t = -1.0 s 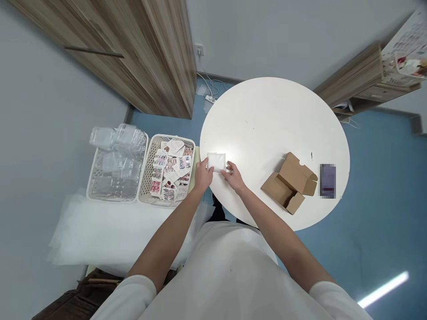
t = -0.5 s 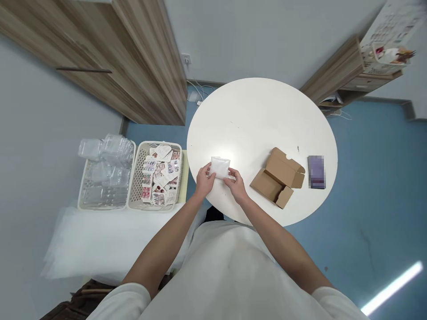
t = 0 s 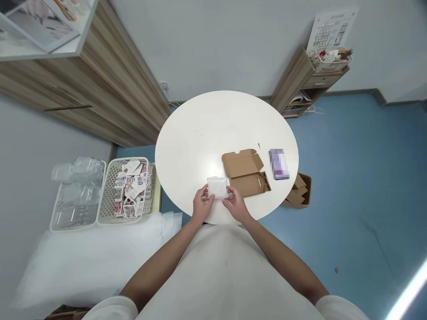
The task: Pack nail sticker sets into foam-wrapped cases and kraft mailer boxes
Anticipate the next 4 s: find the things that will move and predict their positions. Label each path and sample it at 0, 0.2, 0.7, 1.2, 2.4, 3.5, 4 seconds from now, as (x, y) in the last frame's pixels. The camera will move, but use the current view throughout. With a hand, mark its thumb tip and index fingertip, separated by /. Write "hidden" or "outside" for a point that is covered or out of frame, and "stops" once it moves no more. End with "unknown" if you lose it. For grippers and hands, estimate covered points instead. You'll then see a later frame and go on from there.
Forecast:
white foam-wrapped case: (217, 188) (235, 183) (242, 182) (238, 188) (231, 189) stops
kraft mailer box: (246, 174) (246, 174) (246, 174) (239, 175) (235, 183) (236, 175) (238, 172)
left hand: (214, 195)/(209, 184) (233, 193)/(228, 181) (250, 197)/(245, 188) (238, 200)/(237, 195) (221, 209)/(218, 194) (218, 169)/(217, 169) (216, 153)/(222, 159)
right hand: (225, 200)/(227, 188) (245, 195)/(246, 183) (254, 187)/(254, 181) (251, 190)/(251, 186) (247, 198)/(248, 195) (258, 170)/(256, 174) (263, 156)/(253, 166)

